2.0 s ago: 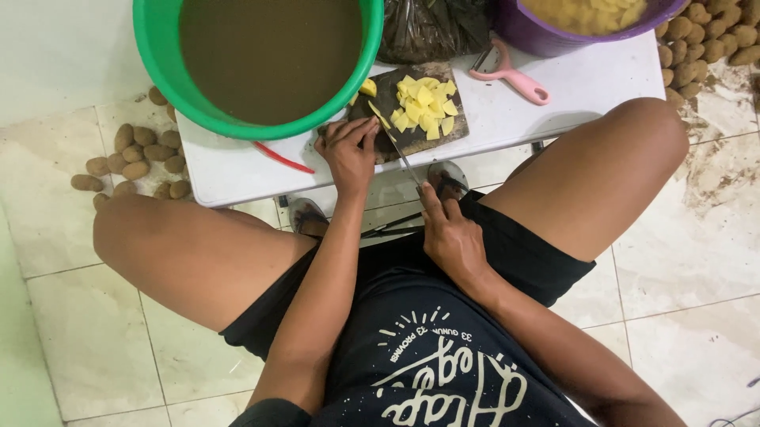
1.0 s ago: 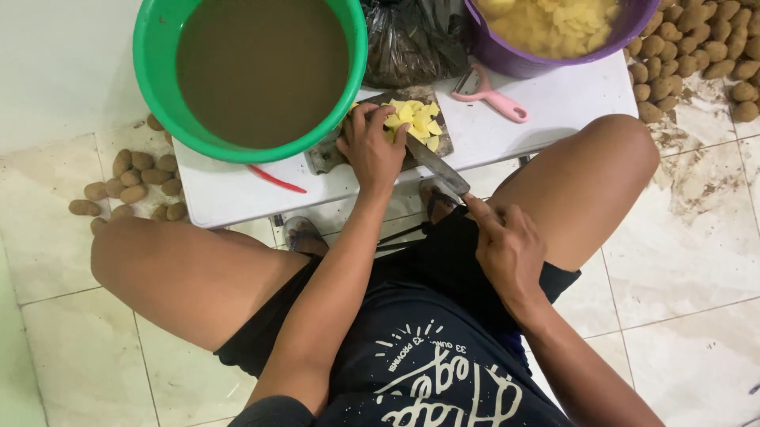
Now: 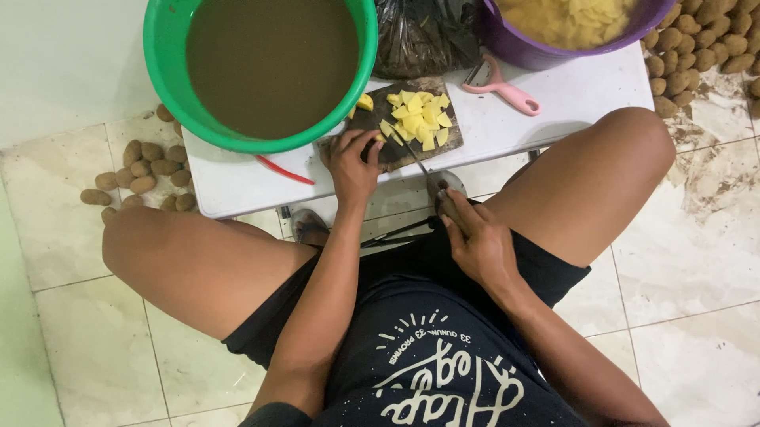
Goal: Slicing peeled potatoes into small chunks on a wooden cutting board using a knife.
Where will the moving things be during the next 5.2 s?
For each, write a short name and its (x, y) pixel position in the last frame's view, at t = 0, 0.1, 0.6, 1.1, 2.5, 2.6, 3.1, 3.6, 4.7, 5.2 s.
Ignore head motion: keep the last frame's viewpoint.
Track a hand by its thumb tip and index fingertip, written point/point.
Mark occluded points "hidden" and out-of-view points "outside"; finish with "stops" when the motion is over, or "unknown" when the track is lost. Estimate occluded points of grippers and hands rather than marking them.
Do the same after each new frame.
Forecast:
kitchen knife: (425, 173) (418, 179) (417, 174) (412, 175) (404, 175) (406, 178) (414, 179) stops
right hand: (444, 222)/(446, 191) (436, 220)/(434, 189) (434, 214)/(434, 184) (428, 217)/(427, 187) (422, 213)/(415, 183) (423, 215)/(417, 184) (427, 220)/(429, 188) (427, 226)/(425, 194) stops

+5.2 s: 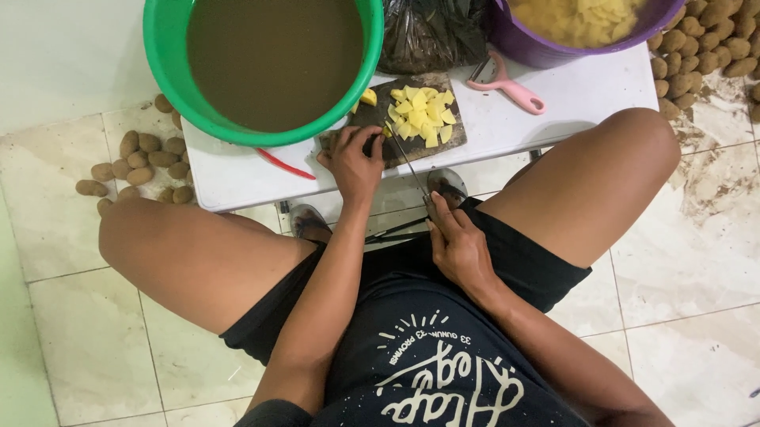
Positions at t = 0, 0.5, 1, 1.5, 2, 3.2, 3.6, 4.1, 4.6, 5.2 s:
kitchen knife: (417, 179) (422, 178) (417, 180) (415, 181) (414, 177) (414, 175) (413, 171) (421, 184) (460, 176) (425, 182)
peeled potato piece: (386, 132) (385, 132) (387, 133) (386, 131) (386, 127) (382, 128) (383, 127) (385, 130) (402, 121) hidden
left hand: (379, 136)/(380, 132) (380, 139)/(377, 134) (385, 135)/(384, 132) (383, 138)/(381, 134) (383, 138)/(378, 131) (383, 136)/(376, 125) (380, 135)/(376, 125) (381, 134)/(374, 131) (400, 123)/(399, 117) (373, 125)/(360, 120)
right hand: (431, 223)/(431, 192) (436, 223)/(439, 191) (430, 221)/(431, 187) (431, 225)/(430, 194) (431, 224)/(429, 191) (430, 220)/(427, 188) (429, 212)/(424, 183) (431, 226)/(439, 191) (468, 223)/(479, 187) (443, 229)/(444, 193)

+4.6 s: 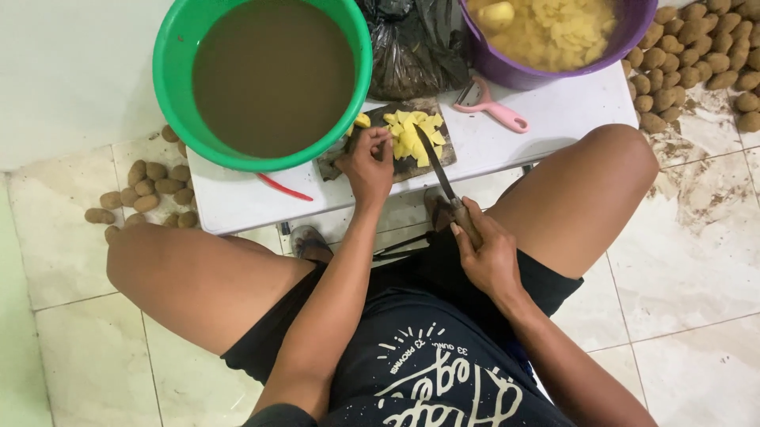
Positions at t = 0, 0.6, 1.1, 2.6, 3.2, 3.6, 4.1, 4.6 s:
kitchen knife: (446, 186) (414, 194) (417, 190) (412, 191) (409, 192) (408, 189) (404, 194) (402, 195)
peeled potato wedge: (350, 129) (350, 129) (360, 133) (364, 156) (362, 156) (371, 156) stops
left hand: (388, 139)/(387, 133) (364, 142)/(351, 138) (364, 137)/(356, 129) (361, 165)/(357, 152) (357, 154)/(359, 149) (371, 159)/(370, 157) stops
right hand: (457, 231)/(465, 197) (433, 238)/(432, 204) (434, 234)/(434, 202) (429, 228)/(432, 195) (424, 229)/(427, 198) (423, 227)/(426, 196) (418, 230)/(420, 199) (414, 231)/(417, 200)

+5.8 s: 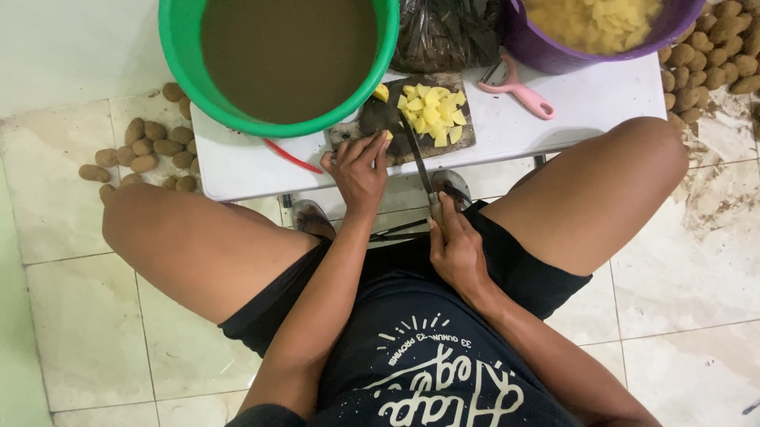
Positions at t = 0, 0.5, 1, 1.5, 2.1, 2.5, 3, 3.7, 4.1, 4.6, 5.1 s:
kitchen knife: (425, 178) (416, 184) (414, 184) (411, 184) (416, 181) (413, 185) (404, 179) (417, 188) (413, 187) (411, 185) (437, 172)
right hand: (431, 222)/(441, 190) (426, 224)/(432, 192) (426, 225)/(430, 194) (421, 226)/(425, 195) (423, 223)/(431, 191) (424, 227)/(429, 196) (415, 216)/(417, 187) (431, 231)/(436, 200) (426, 229)/(430, 198) (422, 225)/(426, 195) (454, 217)/(450, 186)

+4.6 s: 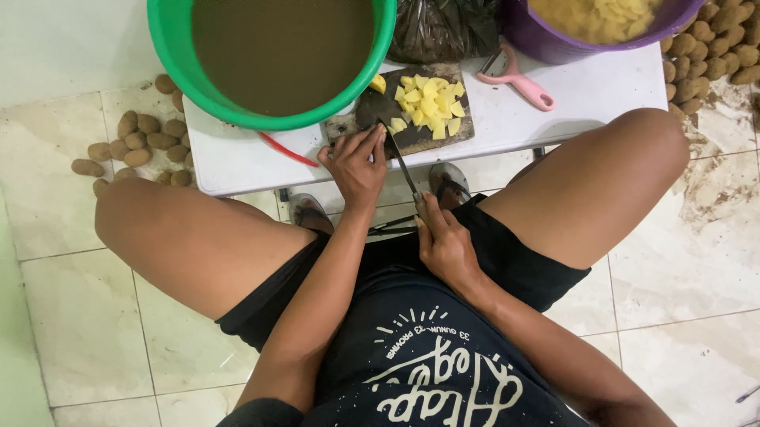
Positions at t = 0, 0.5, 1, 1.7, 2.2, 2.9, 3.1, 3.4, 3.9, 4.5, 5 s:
kitchen knife: (408, 178) (435, 165) (451, 169) (411, 169) (406, 171) (408, 173) (427, 167) (435, 173) (419, 168) (407, 172) (401, 171)
left hand: (380, 132)/(382, 125) (387, 139)/(385, 125) (428, 123)/(420, 113) (381, 133)/(383, 126) (376, 134)/(380, 129) (381, 133)/(382, 126) (383, 137)/(386, 124) (410, 142)/(411, 131) (385, 136)/(382, 127) (379, 133)/(382, 131) (380, 132)/(382, 128)
right hand: (420, 219)/(423, 188) (451, 211)/(448, 179) (473, 209)/(461, 183) (422, 209)/(425, 176) (417, 214)/(417, 181) (422, 216)/(419, 185) (440, 212)/(433, 182) (453, 208)/(436, 185) (428, 211)/(429, 176) (418, 214)/(417, 182) (415, 213)/(409, 181)

